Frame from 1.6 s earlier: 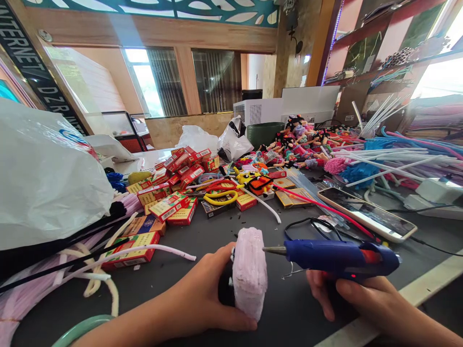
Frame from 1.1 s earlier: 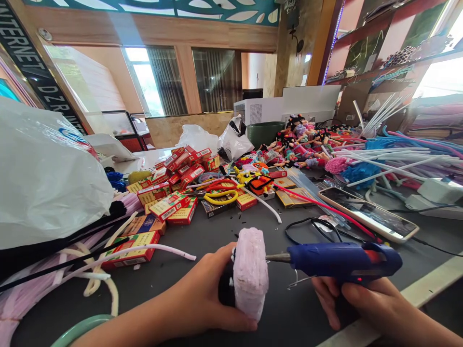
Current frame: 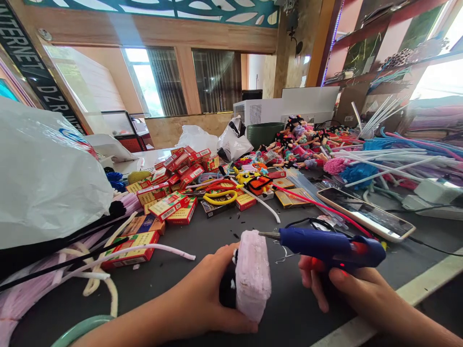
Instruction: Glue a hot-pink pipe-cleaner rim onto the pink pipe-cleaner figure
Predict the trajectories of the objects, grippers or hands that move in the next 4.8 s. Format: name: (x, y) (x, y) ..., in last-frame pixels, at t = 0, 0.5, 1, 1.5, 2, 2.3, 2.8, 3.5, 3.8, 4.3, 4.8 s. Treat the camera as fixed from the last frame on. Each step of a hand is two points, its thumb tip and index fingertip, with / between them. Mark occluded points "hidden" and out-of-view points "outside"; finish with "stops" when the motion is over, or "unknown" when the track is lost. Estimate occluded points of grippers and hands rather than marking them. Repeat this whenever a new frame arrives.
pale pink pipe-cleaner figure: (252, 276) (251, 276) (251, 275) (250, 271) (247, 261) (247, 258) (256, 274) (256, 278) (256, 275) (253, 267) (251, 265)
blue hot glue gun: (331, 249) (327, 249) (330, 255) (332, 260) (333, 261) (335, 258) (329, 251) (329, 257) (333, 261) (342, 272) (348, 289)
left hand: (252, 336)/(251, 247) (254, 339)/(250, 250) (253, 337)/(248, 250) (255, 331)/(247, 247) (254, 309)/(243, 243) (250, 304)/(243, 235) (254, 333)/(251, 239) (253, 342)/(250, 247) (254, 340)/(249, 260) (253, 328)/(244, 264) (250, 317)/(240, 253)
right hand: (327, 269)/(300, 271) (319, 269)/(295, 271) (323, 277)/(296, 275) (327, 285)/(297, 282) (329, 291)/(299, 287) (327, 286)/(300, 280) (327, 273)/(297, 268) (324, 282)/(297, 283) (322, 284)/(311, 296) (317, 296)/(304, 286) (312, 299)/(303, 285)

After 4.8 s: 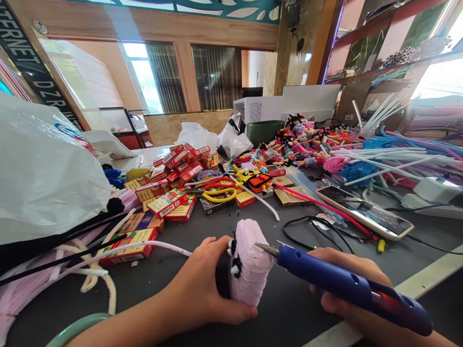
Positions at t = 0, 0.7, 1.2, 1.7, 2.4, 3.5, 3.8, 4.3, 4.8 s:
pale pink pipe-cleaner figure: (250, 262) (246, 258) (241, 251) (247, 255) (253, 270) (249, 267) stops
blue hot glue gun: (347, 286) (344, 288) (341, 284) (343, 258) (341, 256) (350, 262) (351, 263) (355, 260) (353, 259)
left hand: (248, 313)/(239, 251) (248, 304)/(234, 254) (246, 290)/(226, 255) (245, 297)/(234, 236) (241, 328)/(245, 238) (236, 317)/(240, 238) stops
right hand: (311, 297)/(301, 282) (304, 289)/(297, 270) (311, 282)/(299, 267) (306, 266)/(307, 265) (307, 268)/(309, 272) (332, 278)/(318, 284) (334, 280)/(328, 287) (331, 275)/(315, 268) (330, 272)/(327, 277)

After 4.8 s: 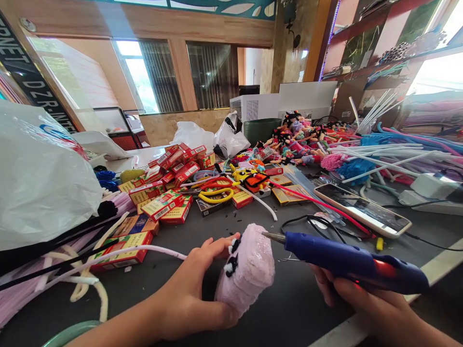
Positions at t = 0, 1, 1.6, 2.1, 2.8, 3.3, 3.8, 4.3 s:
pale pink pipe-cleaner figure: (246, 269) (248, 271) (250, 271) (247, 266) (250, 274) (249, 273) (250, 275) (252, 276)
blue hot glue gun: (352, 261) (343, 257) (339, 259) (349, 264) (344, 260) (348, 263) (351, 265) (339, 252)
left hand: (236, 324)/(237, 240) (231, 322)/(232, 241) (232, 325)/(235, 242) (234, 317)/(237, 239) (247, 341)/(246, 244) (248, 339)/(245, 243) (243, 342)/(240, 242) (244, 345)/(241, 242)
right hand: (328, 276)/(326, 279) (325, 271)/(309, 257) (328, 279)/(305, 275) (337, 283)/(308, 277) (327, 284)/(309, 286) unknown

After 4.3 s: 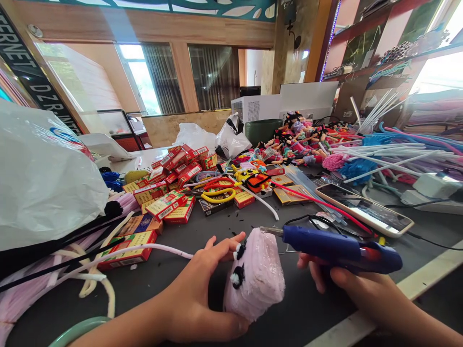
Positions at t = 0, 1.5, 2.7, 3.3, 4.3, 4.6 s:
pale pink pipe-cleaner figure: (255, 274) (249, 280) (244, 276) (245, 281) (244, 284) (242, 283)
blue hot glue gun: (340, 250) (347, 317) hidden (361, 299) (363, 295) (365, 294)
left hand: (248, 339)/(244, 240) (232, 343)/(241, 242) (231, 342)/(242, 249) outside/(237, 247) outside/(237, 250) outside/(230, 247)
right hand: (321, 265)/(307, 273) (341, 302)/(309, 282) unknown

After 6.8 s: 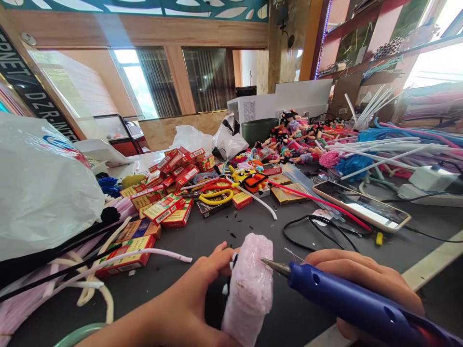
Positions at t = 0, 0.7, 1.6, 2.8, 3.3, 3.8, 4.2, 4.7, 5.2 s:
pale pink pipe-cleaner figure: (248, 287) (248, 279) (248, 281) (248, 295) (245, 285) (224, 247) (216, 231) (187, 217) (197, 221)
blue hot glue gun: hidden hidden hidden hidden hidden (359, 242) (355, 221) (301, 240) (285, 221)
left hand: outside/(247, 254) outside/(250, 241) outside/(239, 241) outside/(243, 251) outside/(243, 249) (221, 283)/(238, 237) (223, 253)/(223, 232) (208, 232)/(188, 217) (213, 240)/(196, 220)
right hand: (329, 321)/(308, 282) outside/(310, 295) (333, 294)/(312, 289) (324, 308)/(310, 279) (313, 282)/(306, 266) (314, 248)/(316, 257) (319, 222)/(310, 231) (289, 248)/(285, 244) (274, 231)/(279, 229)

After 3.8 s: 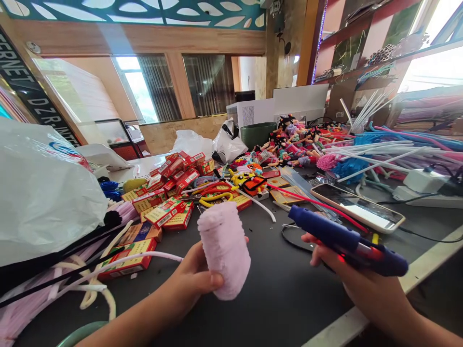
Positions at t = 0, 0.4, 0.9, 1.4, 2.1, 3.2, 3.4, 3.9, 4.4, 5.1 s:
pale pink pipe-cleaner figure: (224, 249) (216, 233) (188, 220) (197, 224) (193, 225) (224, 249) (223, 250) (227, 249) stops
blue hot glue gun: (346, 241) (342, 221) (297, 241) (282, 224) (272, 222) stops
hot-pink pipe cleaner: (320, 203) (320, 203) (320, 203) (320, 203) (325, 207) (257, 246) hidden hidden hidden (198, 277)
left hand: (221, 283)/(237, 239) (223, 254)/(223, 234) (208, 234)/(189, 220) (214, 242)/(196, 223) (212, 245)/(190, 218) (223, 271)/(208, 242) (219, 271)/(208, 240) (220, 271)/(211, 239) (223, 272)/(217, 239) (218, 265)/(214, 221)
right hand: (310, 249)/(313, 258) (315, 224)/(306, 233) (287, 250)/(284, 246) (272, 233)/(278, 231) (288, 197)/(286, 190) (291, 236)/(274, 213) (273, 264)/(254, 237) (284, 284)/(254, 257) (280, 284)/(249, 268) (271, 285)/(239, 275)

